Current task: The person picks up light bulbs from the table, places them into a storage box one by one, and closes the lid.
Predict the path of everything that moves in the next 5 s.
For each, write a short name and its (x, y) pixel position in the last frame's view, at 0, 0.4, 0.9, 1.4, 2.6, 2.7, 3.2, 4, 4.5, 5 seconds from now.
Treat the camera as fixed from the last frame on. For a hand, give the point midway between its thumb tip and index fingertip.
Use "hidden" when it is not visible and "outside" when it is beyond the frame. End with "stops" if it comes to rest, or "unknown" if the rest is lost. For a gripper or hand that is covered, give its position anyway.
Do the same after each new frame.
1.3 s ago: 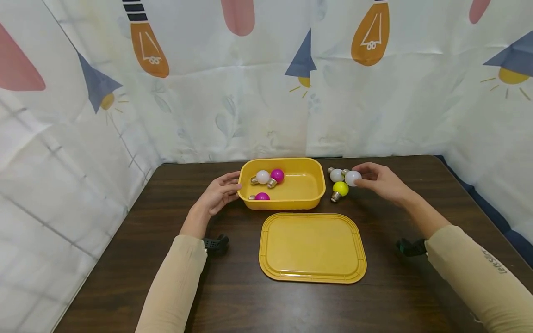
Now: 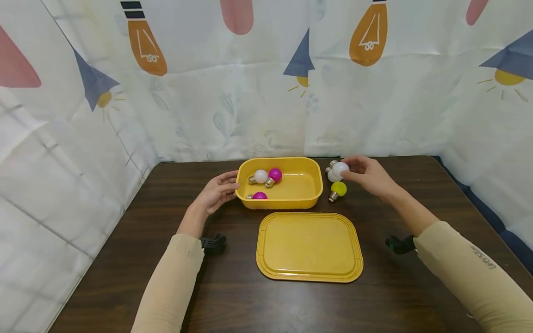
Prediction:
white light bulb: (340, 169) (333, 167) (326, 166) (321, 167) (304, 173) (303, 173) (297, 175) (287, 178) (284, 181) (280, 184)
right hand: (335, 168) (328, 166) (320, 166) (316, 165) (297, 173) (295, 173) (289, 175) (280, 178) (275, 181) (272, 185)

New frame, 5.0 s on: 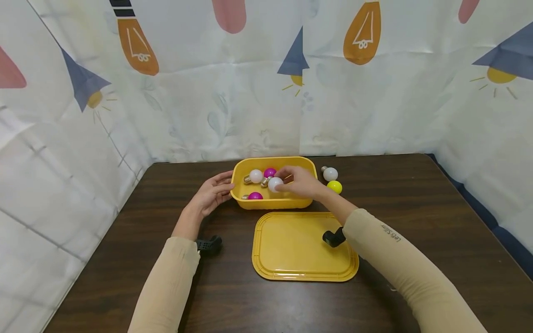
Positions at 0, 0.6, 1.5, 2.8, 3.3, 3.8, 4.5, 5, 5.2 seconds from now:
white light bulb: (275, 184) (272, 188) (272, 192) stops
right hand: (267, 185) (264, 189) (265, 194) (266, 184) (273, 182) (284, 180) (304, 171) (314, 165) (319, 164)

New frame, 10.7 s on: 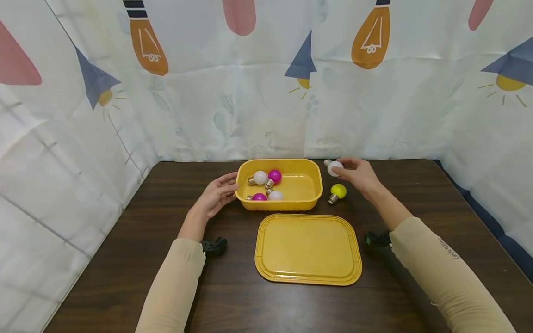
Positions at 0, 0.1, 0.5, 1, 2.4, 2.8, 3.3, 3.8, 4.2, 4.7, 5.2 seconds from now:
white light bulb: (334, 168) (333, 167) (330, 167) (319, 167) (304, 171) (302, 172) (295, 174) (294, 176) (291, 179) (287, 184) (287, 186)
right hand: (329, 164) (328, 164) (324, 163) (313, 165) (297, 169) (295, 170) (287, 172) (286, 175) (282, 177) (280, 183) (279, 183)

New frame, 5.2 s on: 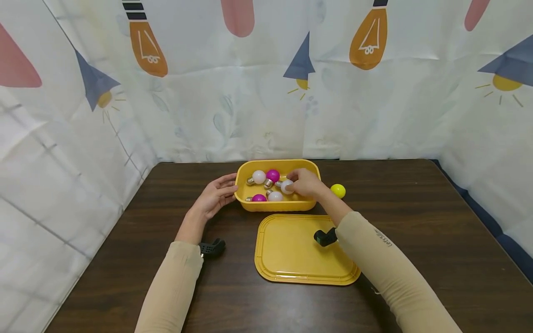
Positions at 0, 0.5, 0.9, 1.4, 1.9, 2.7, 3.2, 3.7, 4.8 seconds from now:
right hand: (278, 184) (279, 178) (283, 171) (288, 171) (303, 172) (332, 183) (331, 185) (329, 189) (327, 188)

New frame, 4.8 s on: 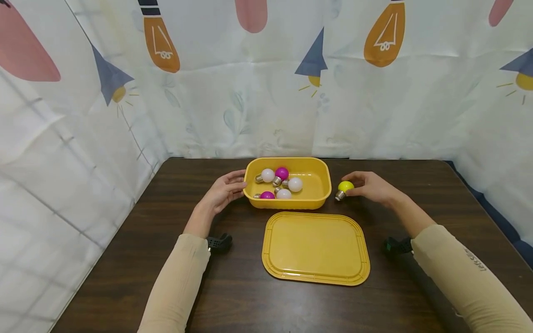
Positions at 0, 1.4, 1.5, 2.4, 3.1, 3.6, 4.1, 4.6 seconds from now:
yellow light bulb: (345, 189) (342, 169) (340, 168) (320, 169) (311, 176) (307, 178) (303, 183) (299, 182)
right hand: (337, 188) (337, 167) (334, 166) (314, 168) (304, 176) (299, 179) (295, 185) (291, 183)

